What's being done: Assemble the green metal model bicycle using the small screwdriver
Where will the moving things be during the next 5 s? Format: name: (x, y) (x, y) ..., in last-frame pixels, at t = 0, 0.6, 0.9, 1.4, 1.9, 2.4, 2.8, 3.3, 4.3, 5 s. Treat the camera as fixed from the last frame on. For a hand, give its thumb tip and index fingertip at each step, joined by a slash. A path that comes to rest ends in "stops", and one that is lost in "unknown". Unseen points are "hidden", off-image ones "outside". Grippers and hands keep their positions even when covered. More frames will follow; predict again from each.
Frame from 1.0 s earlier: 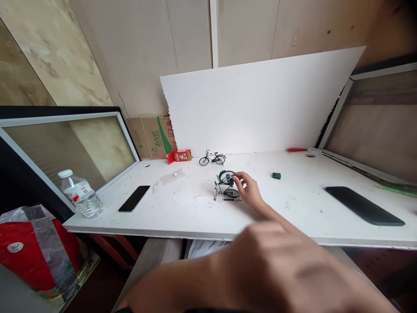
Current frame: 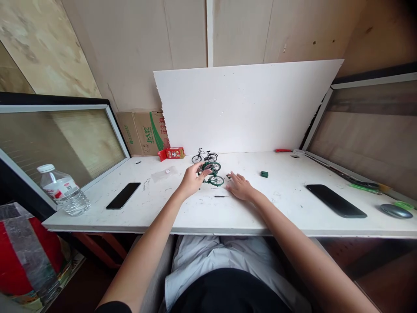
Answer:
green model bicycle: (210, 174) (211, 176) (215, 170) (213, 166) (207, 165) (206, 168) (204, 172) (205, 173) (206, 180) (208, 179)
small dark green bicycle rack piece: (228, 177) (230, 184) (225, 187) (227, 187) (226, 178) (225, 167) (227, 166) (225, 169) stops
left hand: (213, 168)/(209, 165) (215, 170)/(211, 167) (214, 173)/(221, 168) (205, 170)/(218, 165) (205, 167)/(208, 163) (205, 164)/(206, 160) (206, 165)/(205, 161) (207, 166)/(206, 163) (210, 169)/(208, 166) (212, 172)/(210, 167)
right hand: (227, 187)/(227, 176) (233, 184)/(227, 182) (230, 185)/(223, 186) (231, 187)/(224, 182) (223, 180)/(226, 177) (225, 170)/(227, 166) (228, 166)/(225, 165) (226, 168)/(224, 168) (223, 170)/(223, 168) (225, 166)/(226, 166)

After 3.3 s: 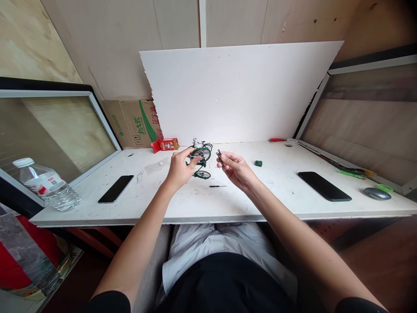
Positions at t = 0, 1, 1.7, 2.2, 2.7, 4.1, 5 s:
green model bicycle: (199, 163) (201, 170) (202, 169) (206, 169) (208, 167) (212, 163) (201, 155)
left hand: (201, 156)/(200, 152) (204, 159)/(203, 155) (206, 162)/(205, 156) (209, 161)/(206, 157) (211, 162)/(206, 159) (215, 166)/(216, 166) (211, 165)/(215, 168)

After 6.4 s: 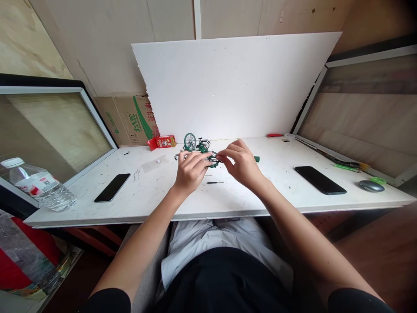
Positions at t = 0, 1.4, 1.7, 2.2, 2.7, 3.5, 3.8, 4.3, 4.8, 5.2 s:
green model bicycle: (199, 151) (201, 154) (201, 155) (203, 160) (203, 159) (204, 159) (205, 159) (207, 161) stops
left hand: (205, 162)/(211, 165) (208, 163)/(212, 166) (209, 164)/(213, 168) (211, 159)/(206, 157) (211, 159)/(205, 157) (211, 160)/(203, 153) (213, 161)/(201, 146) (210, 162)/(211, 160) (208, 161)/(210, 163) (207, 160)/(210, 164)
right hand: (220, 155)/(216, 160) (219, 155)/(218, 160) (220, 155)/(217, 160) (220, 147)/(219, 157) (213, 154)/(216, 160) (217, 154)/(219, 146) (216, 158)/(211, 151) (215, 162)/(210, 157) stops

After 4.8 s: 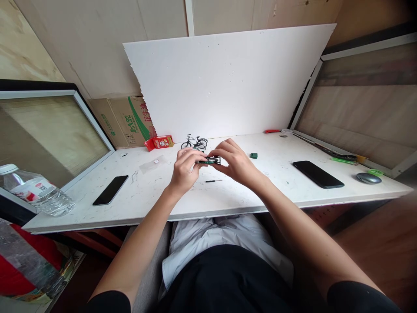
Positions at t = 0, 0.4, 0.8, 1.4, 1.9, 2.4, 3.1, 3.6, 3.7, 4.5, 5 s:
green model bicycle: (205, 160) (204, 159) (203, 156) (204, 157) (196, 145) (192, 145) (180, 151) (174, 153) (170, 153) (188, 164) (199, 169)
left hand: (205, 159)/(207, 162) (204, 159)/(207, 162) (204, 158)/(204, 160) (204, 158)/(203, 161) (195, 157)/(201, 162) (196, 157)/(200, 160) (185, 152)/(178, 150) (174, 146)/(169, 141) (171, 145)/(166, 141) (186, 151)/(186, 149) (201, 156)/(199, 154)
right hand: (211, 163)/(206, 159) (211, 162)/(208, 158) (210, 161)/(208, 154) (210, 163)/(207, 157) (210, 160)/(212, 157) (209, 161)/(211, 160) (213, 167)/(210, 168) (207, 162)/(208, 164) (207, 163)/(207, 165) (203, 158)/(205, 165) (207, 153)/(208, 158)

